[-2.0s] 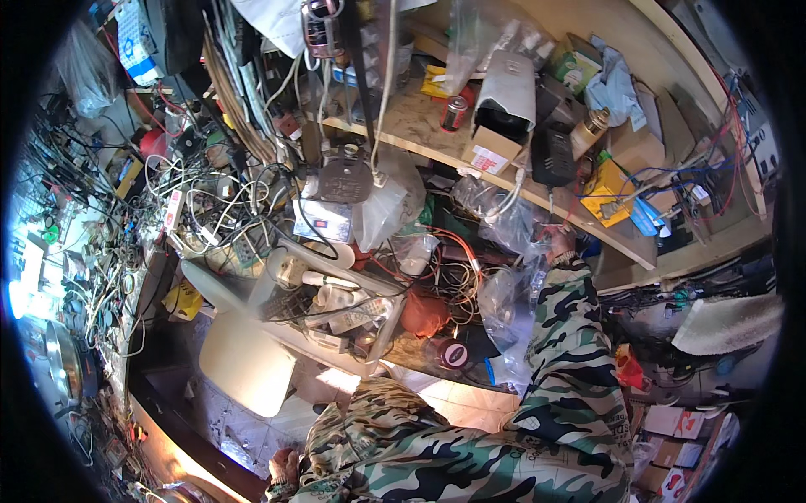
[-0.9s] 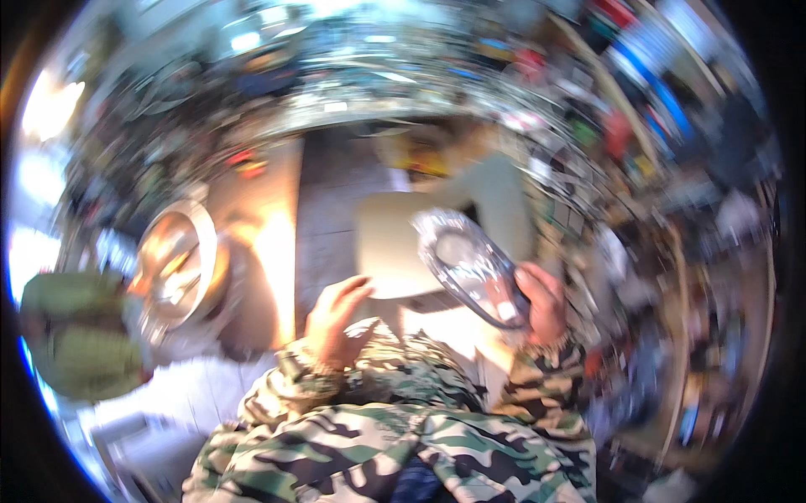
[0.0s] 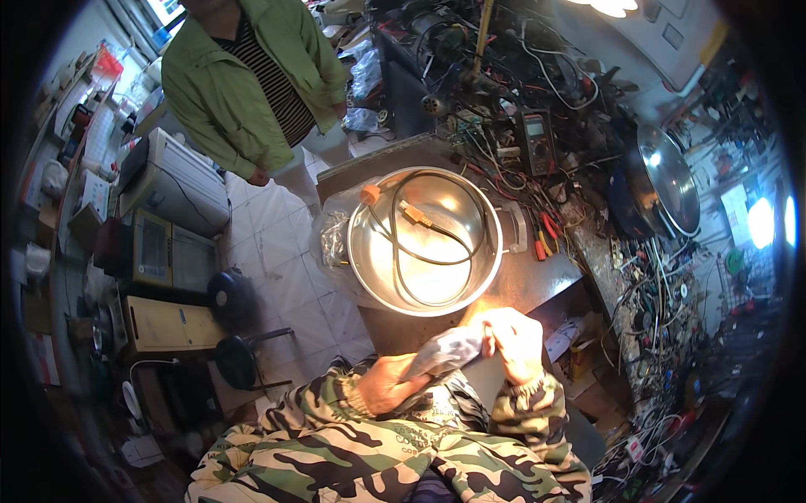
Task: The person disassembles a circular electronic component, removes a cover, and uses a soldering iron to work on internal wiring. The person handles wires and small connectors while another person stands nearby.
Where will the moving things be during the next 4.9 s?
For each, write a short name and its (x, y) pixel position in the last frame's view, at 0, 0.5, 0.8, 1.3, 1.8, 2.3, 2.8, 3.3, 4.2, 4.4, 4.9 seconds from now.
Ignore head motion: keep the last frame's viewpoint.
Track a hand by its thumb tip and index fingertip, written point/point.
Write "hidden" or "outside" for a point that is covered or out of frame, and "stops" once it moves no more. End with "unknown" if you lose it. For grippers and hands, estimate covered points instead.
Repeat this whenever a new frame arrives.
small clear plastic packet: (447, 352) (387, 319) (396, 316) (399, 319) (414, 303) (430, 268) (441, 267) (482, 230) (581, 176) (549, 187) (549, 187)
grey power cord with brown connector: (445, 355) (377, 316) (389, 307) (401, 312) (415, 300) (427, 275) (438, 272) (480, 243) (422, 225) (434, 217) (513, 253)
black power cord with orange plugs: (426, 235) (405, 232) (421, 211) (443, 216) (429, 229) (399, 224) stops
left hand: (427, 378)/(438, 362) (372, 336)/(383, 328) (388, 319)/(398, 308) (411, 320)/(406, 317) (421, 311)/(415, 298) (428, 277)/(435, 269) (422, 238)/(436, 232) (429, 260)/(467, 244) (439, 259)/(433, 253) (444, 255)/(436, 246) (497, 286)/(491, 254)
right hand: (489, 318)/(482, 324) (417, 229)/(419, 225) (457, 191)/(447, 175) (483, 175)/(454, 186) (452, 180)/(449, 202) (436, 238)/(426, 218) (455, 212)/(448, 222) (497, 157)/(488, 165) (589, 142)/(600, 131) (501, 193)/(499, 183) (441, 187)/(430, 221)

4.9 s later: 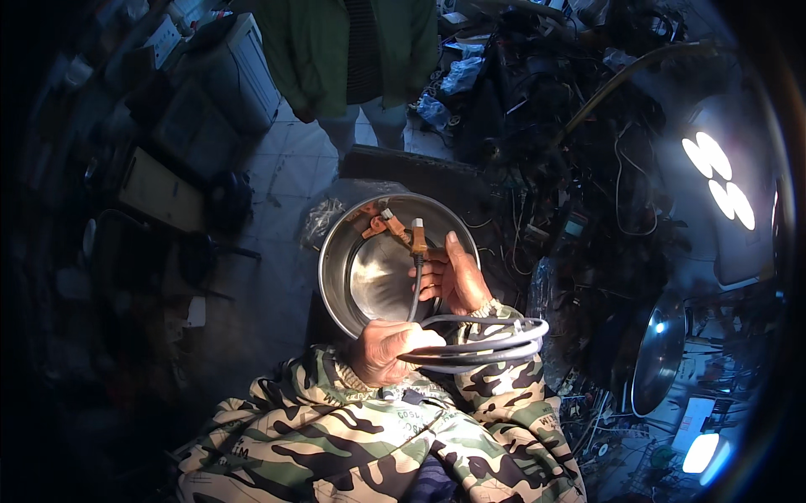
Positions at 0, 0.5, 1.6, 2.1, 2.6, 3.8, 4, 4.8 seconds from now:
grey power cord with brown connector: (466, 340) (434, 340) (433, 289) (432, 295) (440, 293) (540, 260) (539, 265) (515, 291)
black power cord with orange plugs: (388, 239) (388, 239) (388, 239) (388, 239) (401, 242) (418, 246) (414, 246) (409, 243)
left hand: (429, 361)/(441, 334) (412, 318)/(420, 302) (396, 305)/(398, 284) (384, 291)/(383, 280) (401, 223)/(378, 209) (530, 242)/(532, 246) (525, 247)/(529, 256) (516, 275)/(523, 260)
right hand: (446, 235)/(418, 257) (475, 236)/(491, 232) (522, 272)/(520, 262) (558, 266)/(536, 262) (545, 291)/(521, 276) (538, 261)/(527, 260) (535, 267)/(527, 264) (520, 286)/(523, 267)

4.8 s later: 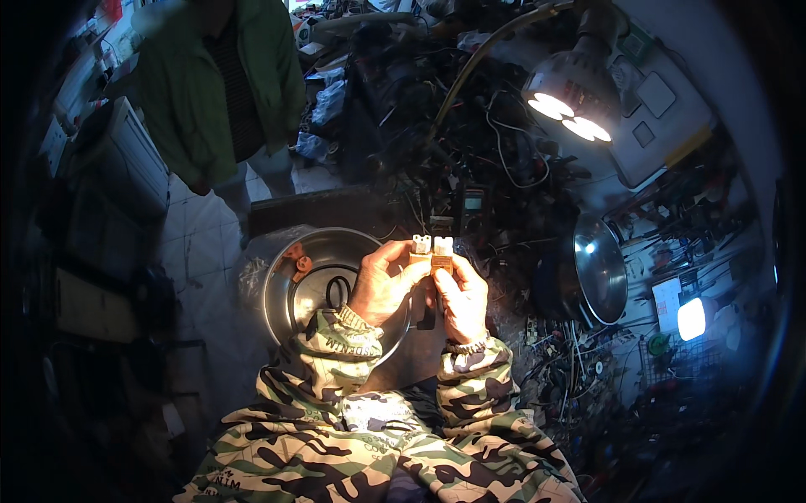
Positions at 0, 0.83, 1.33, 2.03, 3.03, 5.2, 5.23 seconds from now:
grey power cord with brown connector: (435, 277) (385, 321) (355, 313) (336, 304) (327, 303) (402, 307) (401, 305)
black power cord with orange plugs: (327, 274) (341, 288) (337, 293) (325, 294) stops
left hand: (428, 263)/(429, 249) (367, 289)/(367, 274) (328, 326)/(321, 303) (318, 321)/(308, 304) (308, 322)/(294, 311) (294, 312)/(307, 317) (292, 317)/(307, 325)
right hand: (436, 270)/(433, 254) (447, 249)/(455, 228) (435, 244)/(451, 207) (442, 228)/(454, 201) (438, 214)/(437, 171) (580, 289)/(576, 268) (562, 294)/(558, 275)

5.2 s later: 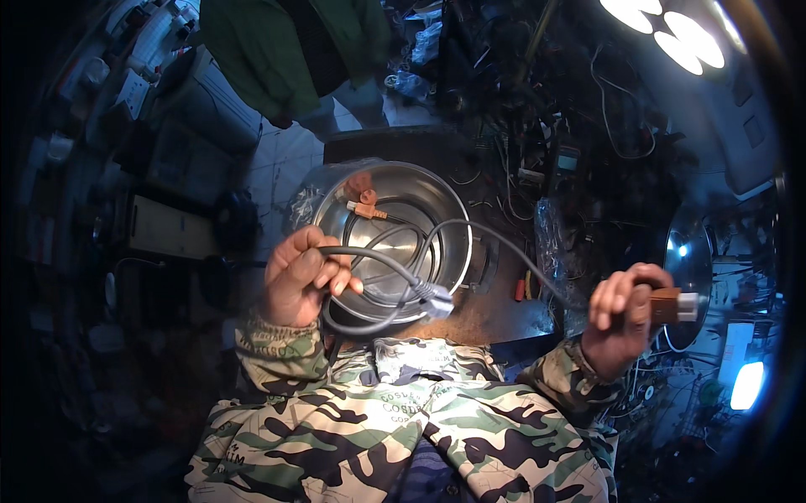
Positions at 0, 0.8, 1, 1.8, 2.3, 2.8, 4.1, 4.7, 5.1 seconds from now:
grey power cord with brown connector: (435, 258) (588, 305) (608, 284) hidden hidden hidden hidden hidden hidden
black power cord with orange plugs: (397, 233) (397, 233) (397, 233) (392, 233) (367, 234) (374, 226) (385, 216) (390, 231) (375, 213)
left hand: (315, 247)/(334, 259) (556, 400)/(563, 382) (456, 297)/(451, 281) (357, 241)/(347, 231) (339, 218)/(353, 201) (302, 213)/(316, 199) (338, 241)/(351, 237) (329, 237)/(352, 225) (368, 240)/(367, 218)
right hand: (638, 299)/(641, 272) (608, 337)/(622, 333) (610, 262)/(613, 261) (515, 237)/(518, 235) (400, 204)/(403, 187) (426, 121)/(427, 117) (445, 164)/(450, 141) (464, 128)/(451, 119) (385, 210)/(381, 189)

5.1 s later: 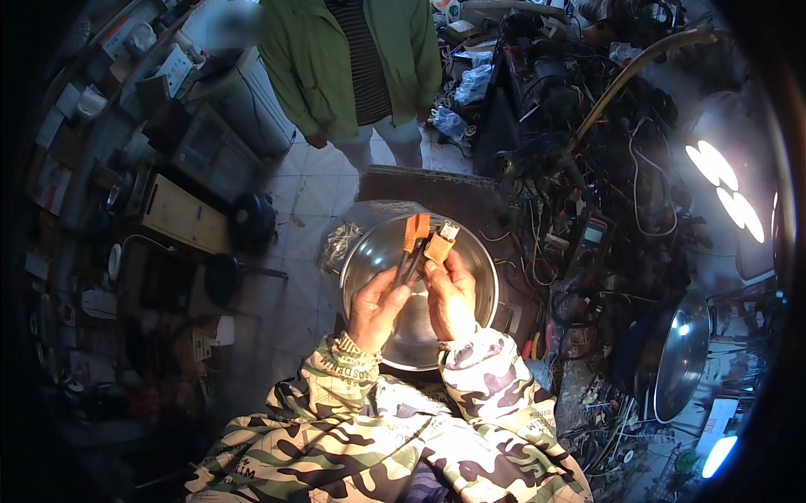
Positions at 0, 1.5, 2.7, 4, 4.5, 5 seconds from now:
black power cord with orange plugs: (416, 264) (459, 178) (484, 198) (552, 242) (503, 260) (512, 299)
left hand: (407, 291)/(407, 268) (444, 232)/(438, 163) (474, 237)/(494, 177) (343, 258)/(326, 227) (333, 252)/(332, 230) (319, 239)/(319, 237)
right hand: (428, 265)/(427, 243) (469, 198)/(468, 165) (497, 211)/(493, 193) (563, 242)/(561, 223) (487, 269)/(495, 250) (510, 358)/(512, 357)

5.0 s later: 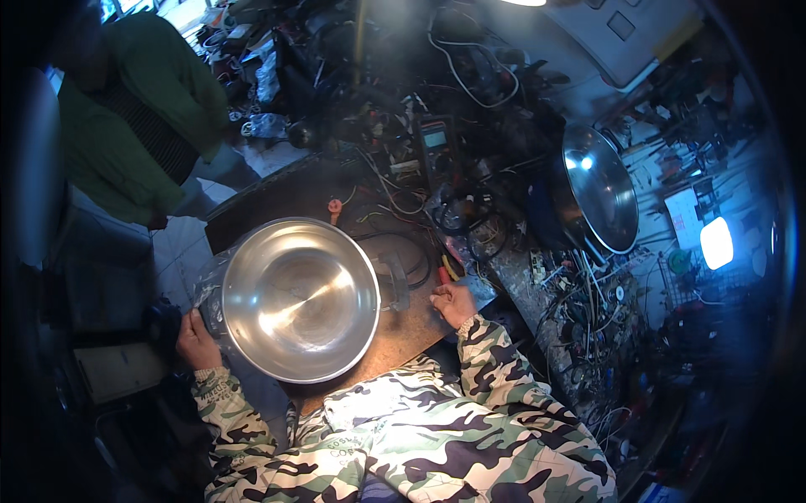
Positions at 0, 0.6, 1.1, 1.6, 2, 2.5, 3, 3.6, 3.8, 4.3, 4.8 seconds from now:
grey power cord with brown connector: (471, 224) (472, 214) (500, 210) (472, 213) (458, 218) (435, 249) stops
steel electric pot with red and black base: (301, 299) (301, 299) (301, 299) (301, 299) (301, 299) (301, 291) (300, 258) (378, 251) (382, 289) (326, 320) (321, 324)
large clear plastic bag: (213, 297) (213, 297) (213, 297) (219, 311) (217, 307) (232, 289) (283, 314) (258, 315) (244, 309) (199, 246) (231, 232)
left hand: (193, 311)/(194, 309) (185, 312)/(186, 311) (191, 308)/(193, 307) (198, 301)/(201, 300) (193, 304)/(199, 310) (213, 289)/(216, 296) (225, 319)/(233, 322) (178, 327)/(186, 327) (155, 318)/(163, 318) (142, 238)/(152, 236) (210, 283)/(222, 273)
right hand: (433, 293)/(435, 290) (459, 221)/(471, 219) (532, 192)/(547, 186) (506, 191)/(512, 182) (444, 241)/(446, 238) (320, 376)/(317, 344) (308, 312)/(328, 309) (473, 198)/(463, 213) (478, 254)/(476, 277) (423, 315)/(412, 313) (422, 312)/(405, 311)

